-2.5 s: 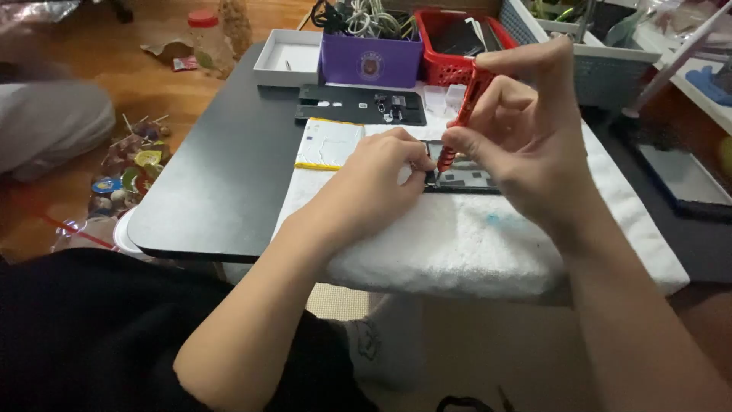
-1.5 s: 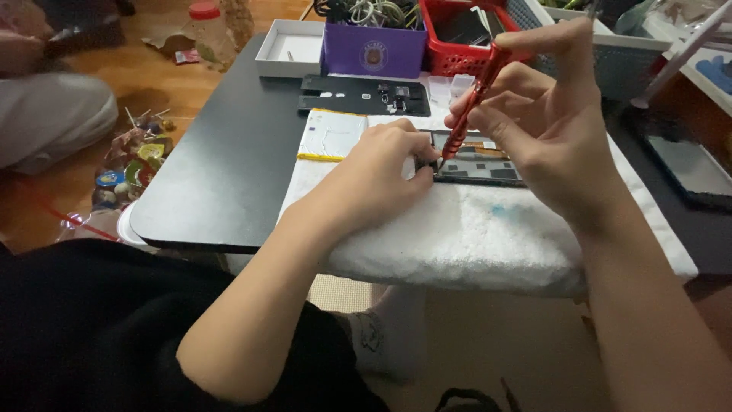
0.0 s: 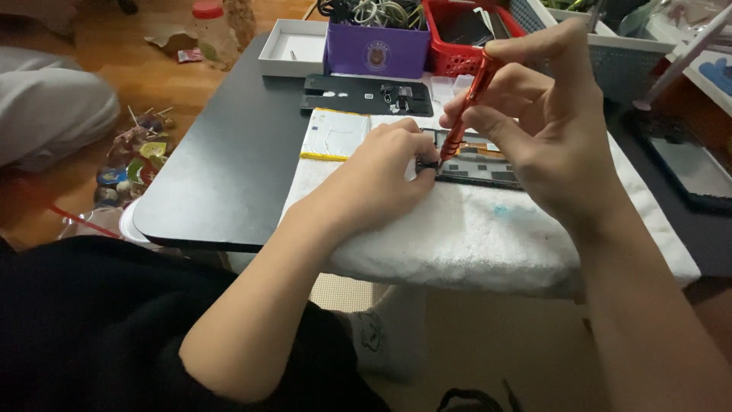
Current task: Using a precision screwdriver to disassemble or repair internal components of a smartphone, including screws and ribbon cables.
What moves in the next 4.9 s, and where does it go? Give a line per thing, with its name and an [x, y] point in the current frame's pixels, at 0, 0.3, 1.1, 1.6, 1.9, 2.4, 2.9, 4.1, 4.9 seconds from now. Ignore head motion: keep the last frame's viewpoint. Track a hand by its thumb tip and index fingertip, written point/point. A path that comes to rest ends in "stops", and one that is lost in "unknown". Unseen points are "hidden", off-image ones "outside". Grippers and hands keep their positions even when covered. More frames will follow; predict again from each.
red precision screwdriver: [467, 108] [465, 107] [469, 104] [472, 103] [465, 106] [542, 64] [615, 117] [484, 104] [486, 132]
left hand: [428, 171]/[434, 175] [429, 171]/[437, 176] [429, 172]/[435, 175] [425, 181]/[436, 170] [427, 183]/[431, 178] [440, 179]/[436, 160] [460, 187]/[439, 118] [465, 192]/[434, 130] [452, 197]/[411, 94]
right hand: [461, 111]/[494, 58] [452, 112]/[489, 56] [459, 116]/[494, 54] [452, 112]/[496, 57] [446, 105]/[486, 64] [541, 48]/[644, 0] [576, 137]/[589, 113] [481, 122]/[474, 111] [488, 123]/[490, 126]

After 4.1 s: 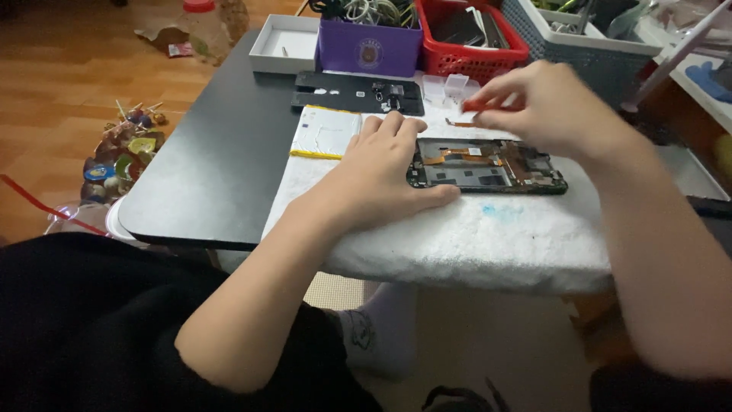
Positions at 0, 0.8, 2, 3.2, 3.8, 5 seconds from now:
red precision screwdriver: [477, 104] [479, 133] stops
orange ribbon cable: [471, 125] [475, 116] [499, 141] [500, 121] [514, 97] [508, 109]
left hand: [458, 192]/[428, 130] [445, 196]/[405, 93] [406, 147]/[430, 139] [398, 150]/[414, 155] stops
right hand: [475, 122]/[468, 111] [481, 124]/[483, 126] [499, 136]/[501, 143] [507, 106]/[509, 110] [528, 87]/[522, 92] [527, 91]/[518, 92]

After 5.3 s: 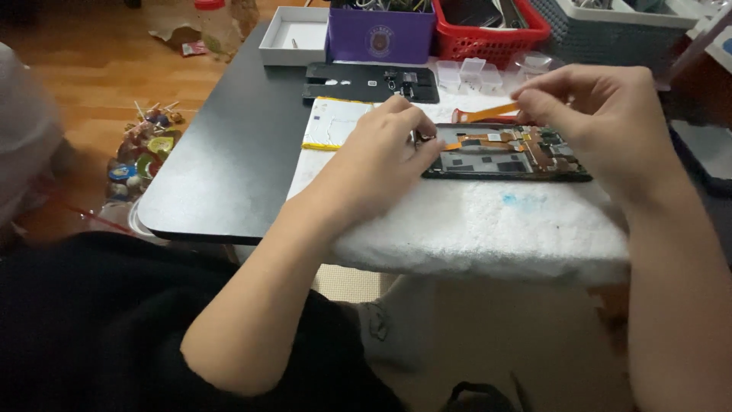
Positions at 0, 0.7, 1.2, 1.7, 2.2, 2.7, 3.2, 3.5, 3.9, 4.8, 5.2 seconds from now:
red precision screwdriver: [492, 118] [492, 118] [501, 118] [523, 79] [519, 62] [481, 88] [473, 92] [470, 92] [471, 93] [474, 87] [466, 89]
orange ribbon cable: [503, 110] [474, 119] [469, 114] [464, 109] [439, 129] [428, 133] [429, 133] [431, 129] stops
left hand: [441, 141]/[433, 146] [431, 129]/[427, 149] [423, 124]/[419, 146] [418, 122]/[419, 144] [408, 125]/[392, 160] [427, 137]/[415, 125] [433, 145]/[418, 147] [435, 145]/[417, 155] [436, 147]/[420, 154] [432, 144]/[417, 155] [429, 144]/[413, 154]
right hand: [517, 99]/[513, 98] [526, 86]/[515, 97] [530, 121]/[517, 121] [542, 95]/[533, 92] [499, 90]/outside [463, 125]/[513, 32] [448, 134]/[511, 44] [440, 139]/[504, 45] [456, 121]/[499, 34] [459, 86]/[510, 23] [467, 91]/[493, 24]

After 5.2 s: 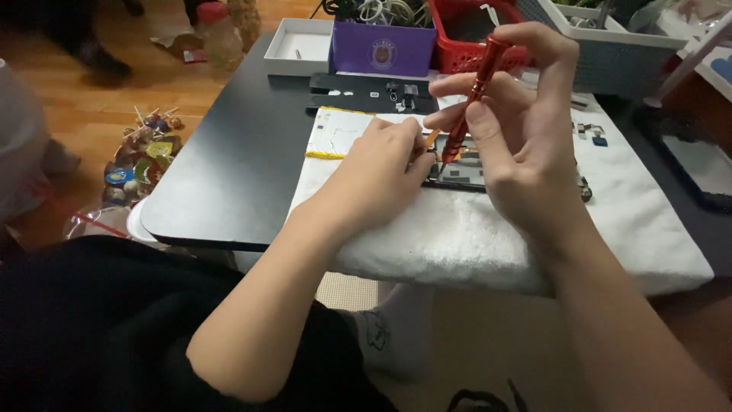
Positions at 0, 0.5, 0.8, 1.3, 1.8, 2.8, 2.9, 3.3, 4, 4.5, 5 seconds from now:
right hand: [469, 105]/[495, 43] [448, 112]/[511, 50] [457, 114]/[493, 44] [444, 114]/[506, 45] [465, 107]/[492, 31] [456, 115]/[500, 43] [444, 115]/[506, 50] [453, 110]/[498, 40] [459, 105]/[510, 45] [469, 104]/[496, 33] [465, 100]/[515, 46]

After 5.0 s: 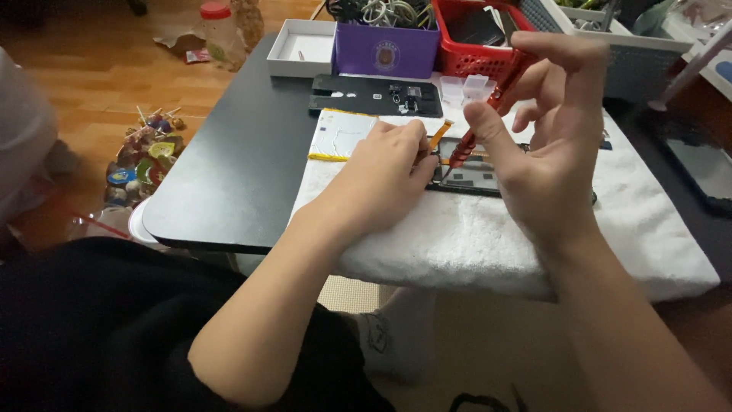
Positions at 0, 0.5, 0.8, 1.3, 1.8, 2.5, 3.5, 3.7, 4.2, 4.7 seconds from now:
red precision screwdriver: [488, 109] [482, 109] [482, 107] [473, 102] [481, 105] [477, 111] [486, 111] [483, 105] [481, 101] [508, 92]
left hand: [432, 157]/[417, 167] [432, 159]/[416, 166] [432, 158]/[418, 167] [431, 159]/[416, 166] [447, 195]/[444, 187] [443, 188]/[438, 192] [447, 189]/[442, 189] [446, 190]/[440, 187] [433, 194]/[430, 168] [436, 188]/[438, 180]
right hand: [471, 103]/[523, 50] [489, 104]/[502, 41] [447, 121]/[505, 46] [469, 120]/[496, 24] [463, 117]/[506, 45] [452, 125]/[507, 47] [477, 116]/[505, 41] [454, 121]/[508, 36] [483, 114]/[511, 20] [491, 93]/[551, 16]

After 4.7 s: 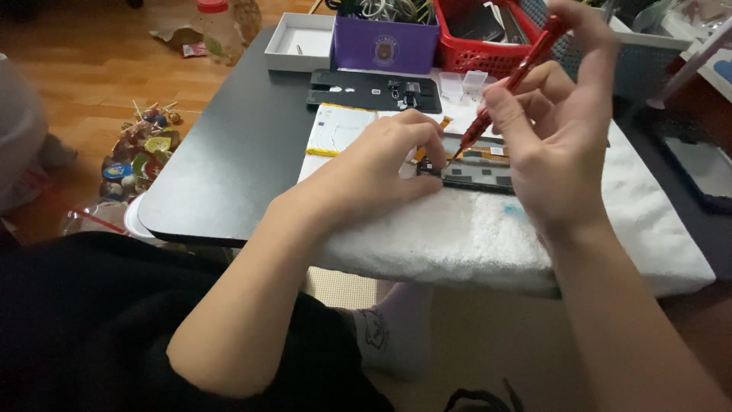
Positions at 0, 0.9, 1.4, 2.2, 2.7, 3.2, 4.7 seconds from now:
red precision screwdriver: [508, 87] [543, 80] [541, 85] [514, 91] [495, 102] [493, 105] [483, 102]
left hand: [434, 184]/[436, 175] [437, 169]/[435, 182] [438, 181]/[436, 182] [423, 151]/[429, 154] [431, 165]/[425, 172] [430, 166]/[426, 178] [423, 163]/[425, 177]
right hand: [491, 88]/[553, 10] [532, 71]/[610, 8] [531, 71]/[604, 11] [500, 76]/[559, 36] [483, 86]/[541, 50] [481, 85]/[536, 52] [483, 119]/[507, 36]

